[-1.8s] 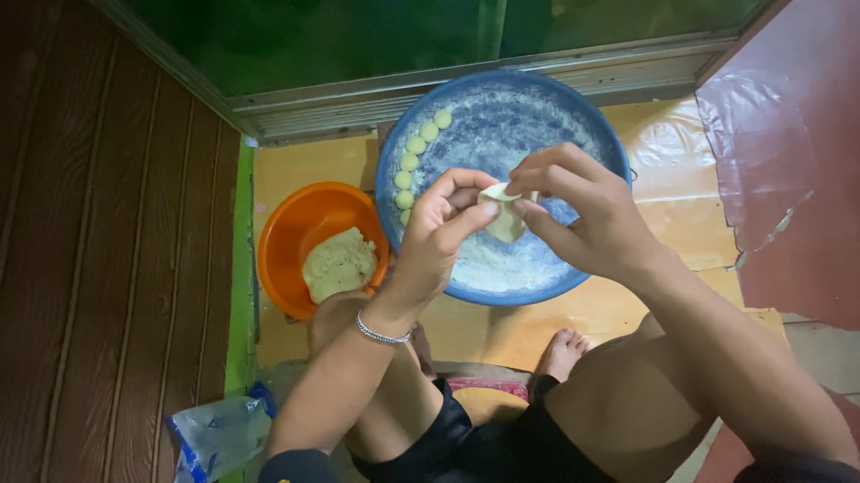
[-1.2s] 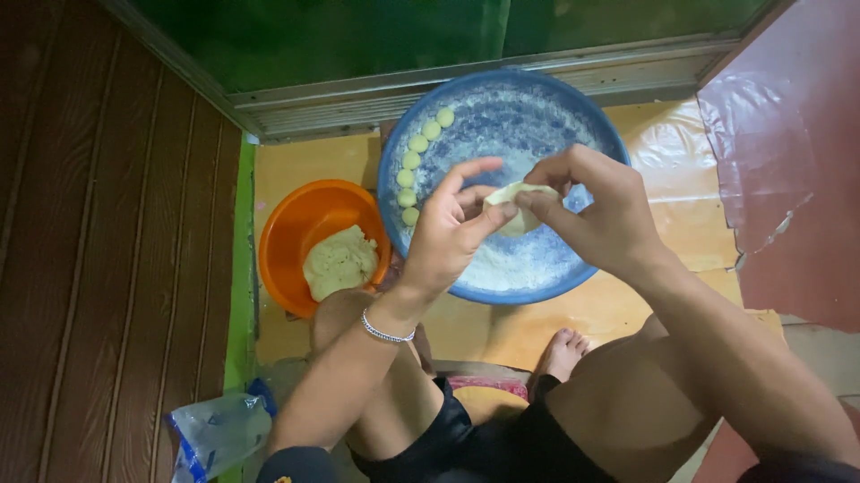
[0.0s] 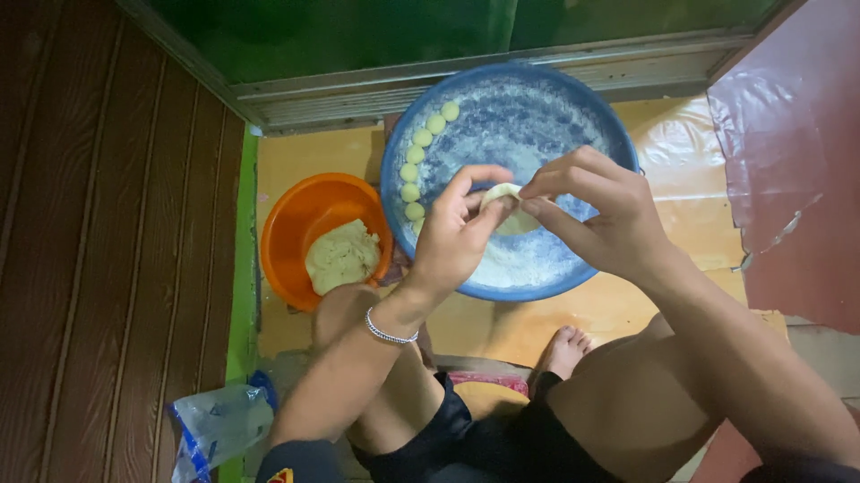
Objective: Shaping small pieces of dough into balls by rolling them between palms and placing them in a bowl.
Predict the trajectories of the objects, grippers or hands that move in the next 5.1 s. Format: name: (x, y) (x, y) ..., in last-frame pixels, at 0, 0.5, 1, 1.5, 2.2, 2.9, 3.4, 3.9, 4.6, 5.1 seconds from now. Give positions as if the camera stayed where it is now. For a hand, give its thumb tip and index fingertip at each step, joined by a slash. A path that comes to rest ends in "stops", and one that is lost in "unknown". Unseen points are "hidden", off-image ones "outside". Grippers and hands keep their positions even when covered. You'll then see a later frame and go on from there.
small pale dough piece: (509, 207) (513, 206) (528, 204) (516, 205) (520, 185) (539, 164) (561, 148) (545, 159) (534, 149) (535, 150)
left hand: (508, 202)/(510, 187) (504, 199)/(508, 187) (508, 202)/(517, 188) (505, 202)/(506, 194) (523, 183)/(527, 170) (541, 177)/(554, 137) (541, 171)/(557, 142) (544, 160)/(552, 152) (524, 152)/(529, 142) (528, 151)/(536, 140)
right hand: (527, 199)/(527, 196) (524, 204)/(531, 181) (523, 200)/(532, 182) (523, 202)/(526, 175) (528, 183)/(529, 150) (562, 162)/(572, 148) (569, 172)/(589, 137) (557, 156)/(561, 140) (550, 156)/(550, 137) (545, 153)/(551, 122)

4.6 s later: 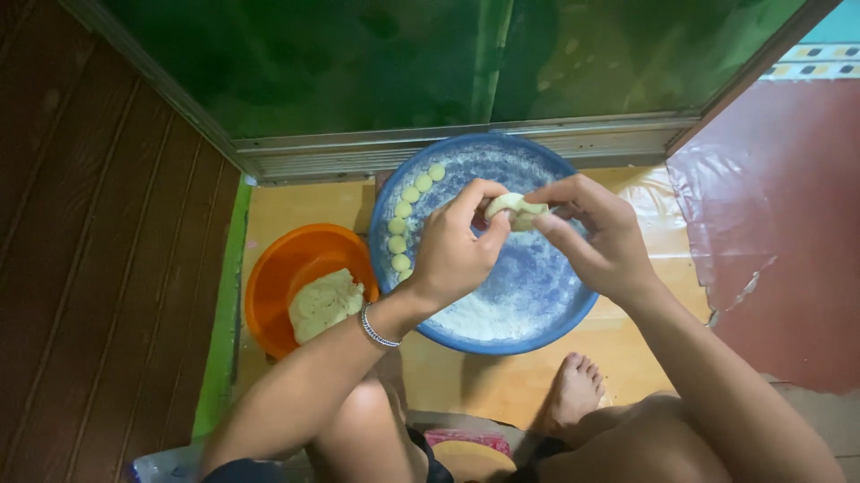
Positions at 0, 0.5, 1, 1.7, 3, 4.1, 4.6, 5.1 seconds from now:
left hand: (508, 213)/(512, 204) (511, 212)/(519, 203) (502, 208)/(512, 204) (512, 214)/(514, 207) (519, 218)/(520, 197) (523, 215)/(527, 206) (512, 206)/(523, 204) (525, 213)/(534, 194)
right hand: (532, 217)/(531, 201) (527, 214)/(532, 188) (525, 214)/(524, 204) (528, 212)/(532, 200) (535, 215)/(536, 201) (535, 215)/(537, 198) (532, 217)/(531, 216) (541, 214)/(549, 197)

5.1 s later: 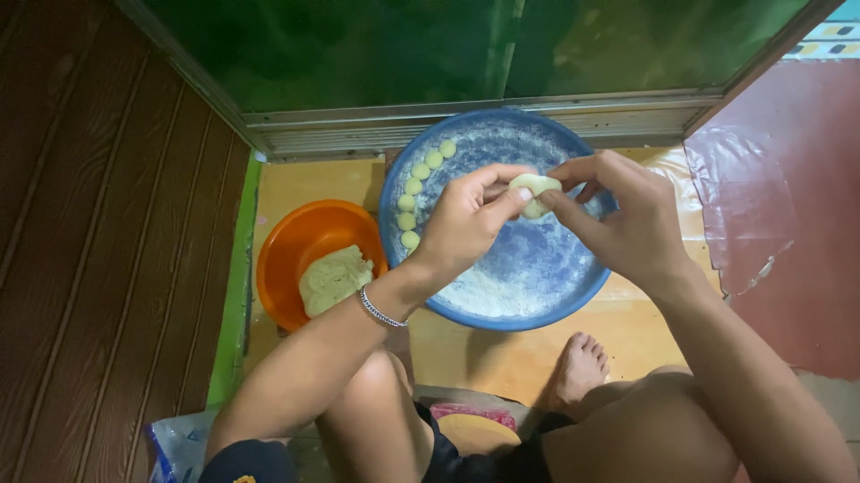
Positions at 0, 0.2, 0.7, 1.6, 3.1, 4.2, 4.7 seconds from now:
left hand: (531, 192)/(542, 173) (540, 196)/(548, 181) (526, 189)/(541, 177) (532, 195)/(547, 170) (530, 181)/(544, 174) (536, 218)/(551, 166) (539, 229)/(556, 171)
right hand: (548, 194)/(556, 176) (551, 192)/(556, 179) (543, 192)/(549, 181) (550, 197)/(559, 188) (571, 188)/(559, 190) (557, 207)/(572, 172) (562, 208)/(580, 166)

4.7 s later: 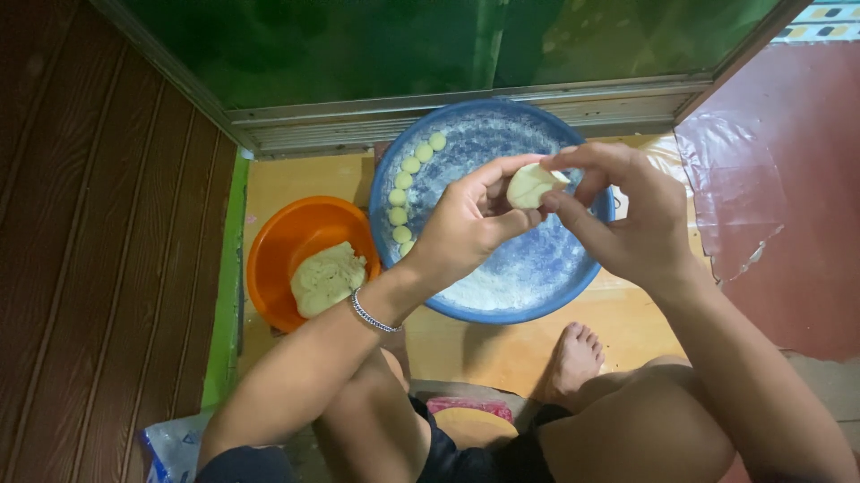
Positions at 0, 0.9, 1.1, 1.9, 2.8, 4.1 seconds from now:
right hand: (553, 201)/(569, 158) (571, 193)/(602, 146) (567, 190)/(592, 148) (556, 192)/(590, 153) (556, 197)/(589, 150) (551, 198)/(582, 147)

